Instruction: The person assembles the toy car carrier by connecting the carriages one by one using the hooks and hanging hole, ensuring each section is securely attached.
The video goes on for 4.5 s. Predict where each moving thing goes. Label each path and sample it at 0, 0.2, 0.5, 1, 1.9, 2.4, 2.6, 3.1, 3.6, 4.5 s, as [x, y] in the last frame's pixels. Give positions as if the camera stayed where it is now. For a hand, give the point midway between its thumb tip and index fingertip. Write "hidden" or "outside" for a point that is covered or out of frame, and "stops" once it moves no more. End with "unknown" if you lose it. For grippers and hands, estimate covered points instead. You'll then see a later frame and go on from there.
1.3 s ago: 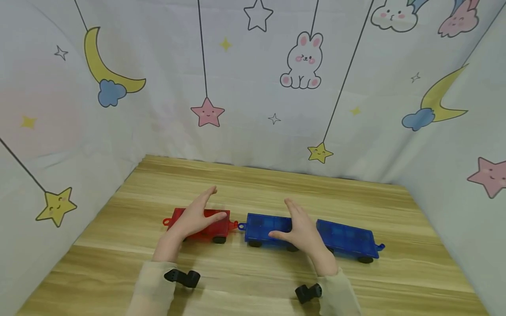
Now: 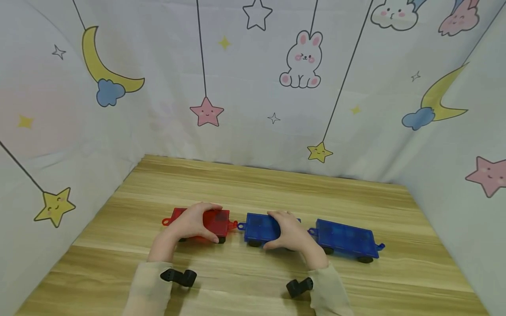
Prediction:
left hand: [218, 221] [218, 222] [218, 222] [217, 222] [219, 222] [219, 222] [220, 222] [220, 222] [219, 222] [228, 212]

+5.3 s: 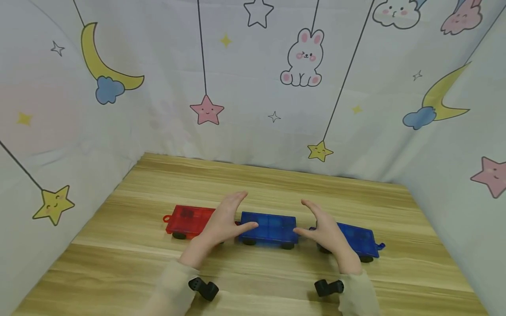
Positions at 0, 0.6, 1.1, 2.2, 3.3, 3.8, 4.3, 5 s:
blue toy carriage: [347, 238] [347, 238] [347, 238] [345, 238] [344, 239] [342, 237] [340, 236] [336, 236]
right hand: [292, 213] [319, 214] [326, 224] [326, 234] [327, 234] [325, 232] [323, 232] [321, 232]

